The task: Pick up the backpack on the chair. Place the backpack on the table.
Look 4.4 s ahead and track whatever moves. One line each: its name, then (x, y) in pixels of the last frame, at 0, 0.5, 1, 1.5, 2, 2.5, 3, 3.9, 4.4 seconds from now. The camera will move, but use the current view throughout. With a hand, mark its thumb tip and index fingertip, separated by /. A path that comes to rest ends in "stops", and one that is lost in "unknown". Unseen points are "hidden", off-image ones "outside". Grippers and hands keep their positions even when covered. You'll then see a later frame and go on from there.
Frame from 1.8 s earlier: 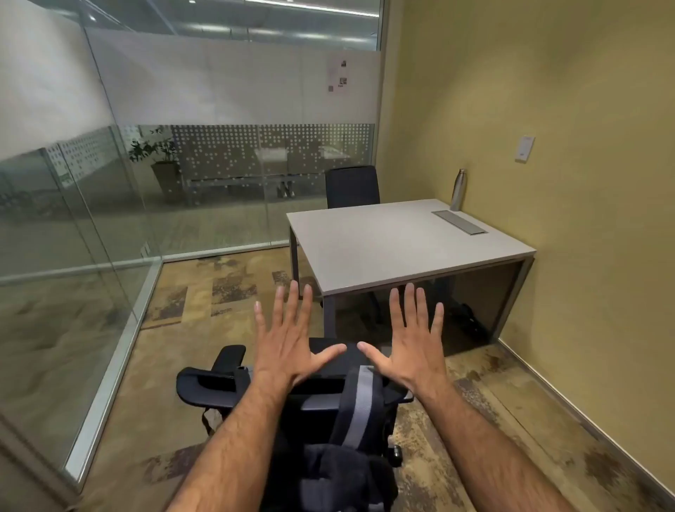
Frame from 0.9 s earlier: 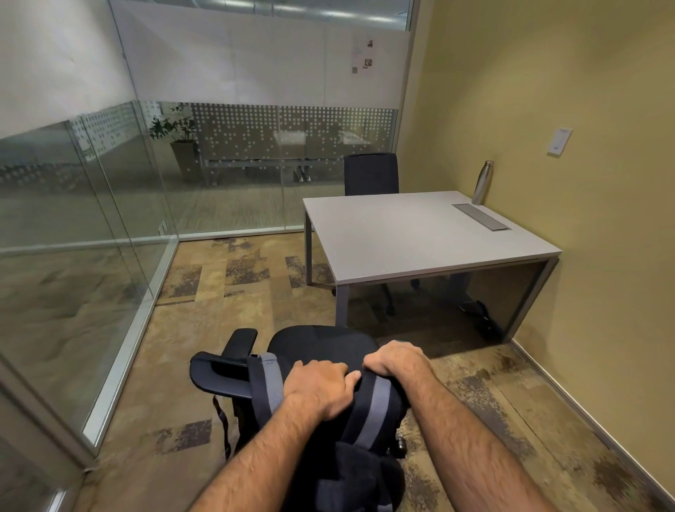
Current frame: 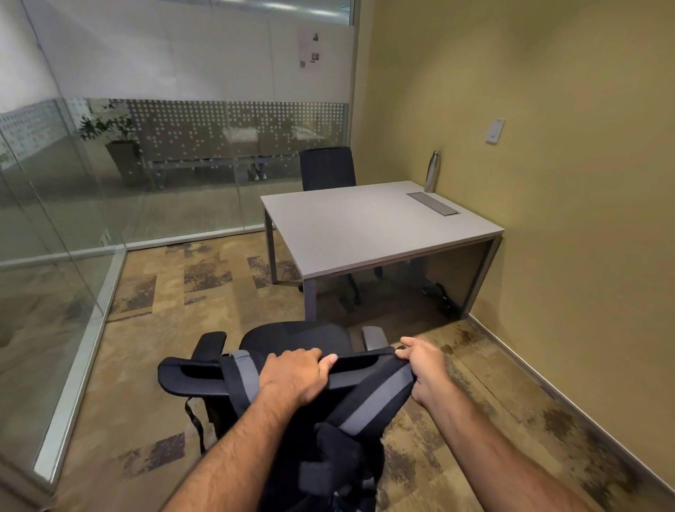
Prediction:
black backpack with gray stripes: (322, 470) (308, 489) (286, 502) (220, 498) (171, 503) outside outside outside outside
black office chair: (295, 348) (290, 346) (277, 348) (308, 360) (306, 372) (303, 379) stops
left hand: (331, 353)/(316, 366) (329, 355)/(315, 366) (317, 344)/(310, 369) (264, 360)/(243, 369) (223, 365)/(180, 361) (182, 422)/(147, 417) outside/(270, 491) (584, 433)/(583, 462) outside
right hand: (400, 361)/(396, 342) (388, 390)/(385, 375) (304, 375)/(302, 389) (297, 372)/(299, 393) (304, 373)/(302, 398) (302, 407)/(297, 422) (336, 441)/(331, 408) (620, 413)/(653, 401) outside

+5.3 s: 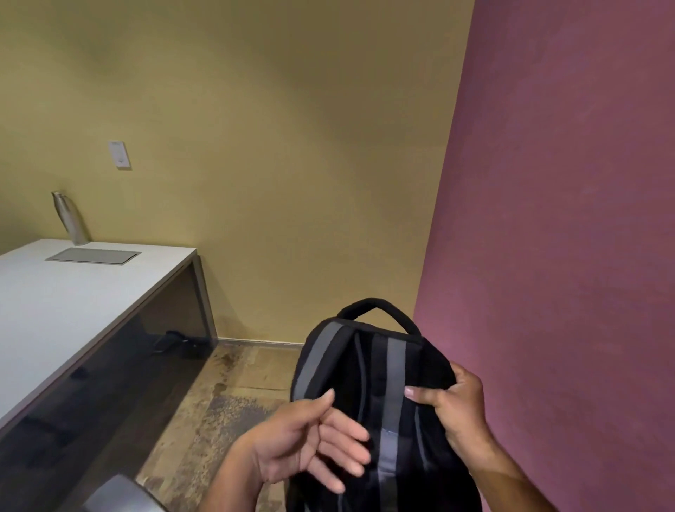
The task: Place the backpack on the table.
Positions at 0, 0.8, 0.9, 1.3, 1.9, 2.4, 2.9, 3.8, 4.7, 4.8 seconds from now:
black backpack with gray stripes: (382, 443) (373, 362) (372, 343) (347, 276) (252, 230) (197, 209) (159, 191) (123, 194) stops
left hand: (330, 379)/(357, 419) (349, 318)/(322, 299) (349, 306)/(322, 291) (322, 251)/(294, 250) (227, 212)/(202, 211) (166, 187)/(141, 182) (127, 169)/(106, 167) (101, 175)/(84, 172) (107, 184)/(88, 175) (104, 183)/(86, 175)
right hand: (401, 398)/(415, 364) (403, 319)/(413, 292) (399, 306)/(408, 281) (358, 245)/(358, 225) (257, 202)/(256, 191) (199, 180)/(199, 168) (161, 170)/(164, 161) (126, 180)/(134, 178) (129, 178)/(141, 167) (126, 171)/(136, 161)

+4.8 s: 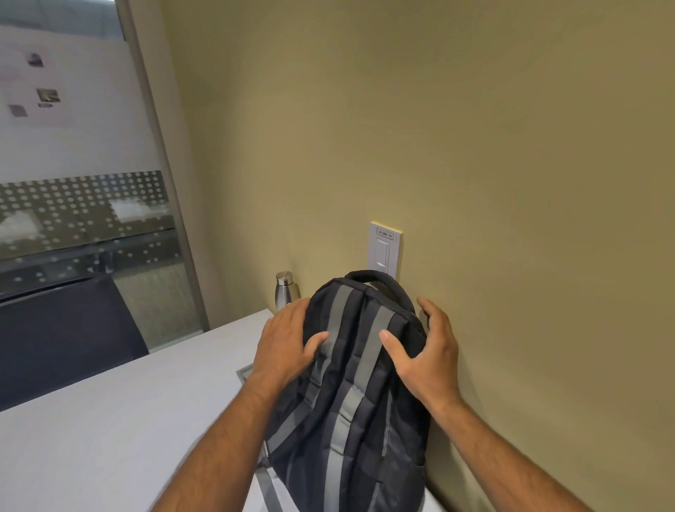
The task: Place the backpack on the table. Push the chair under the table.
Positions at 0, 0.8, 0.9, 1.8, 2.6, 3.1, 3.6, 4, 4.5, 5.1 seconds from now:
black backpack with gray stripes: (346, 403) (343, 376) stops
left hand: (327, 331)/(305, 299) outside outside unknown
right hand: (379, 334)/(415, 300) outside outside unknown

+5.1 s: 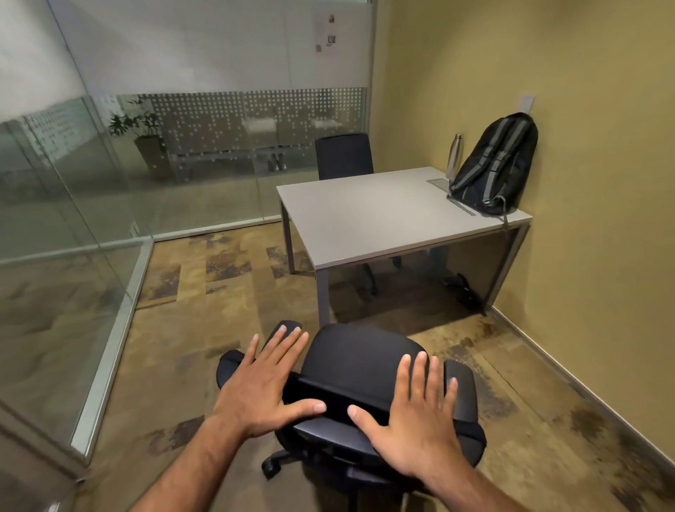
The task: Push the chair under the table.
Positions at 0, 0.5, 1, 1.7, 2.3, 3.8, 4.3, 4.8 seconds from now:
black office chair: (353, 401) (396, 389) (427, 365) (454, 338) (454, 321) (433, 300) (423, 291) (415, 285)
left hand: (324, 402)/(304, 329) (399, 367)/(379, 303) (493, 327)/(450, 279) (563, 276)/(500, 250) (587, 258)/(523, 238) (521, 218)/(470, 208) (491, 203)/(448, 194) (476, 197)/(437, 187)
right hand: (353, 405)/(414, 358) (425, 371)/(480, 337) (512, 329)/(539, 293) (562, 281)/(560, 249) (582, 257)/(565, 227) (520, 215)/(512, 194) (492, 200)/(488, 181) (479, 192)/(475, 176)

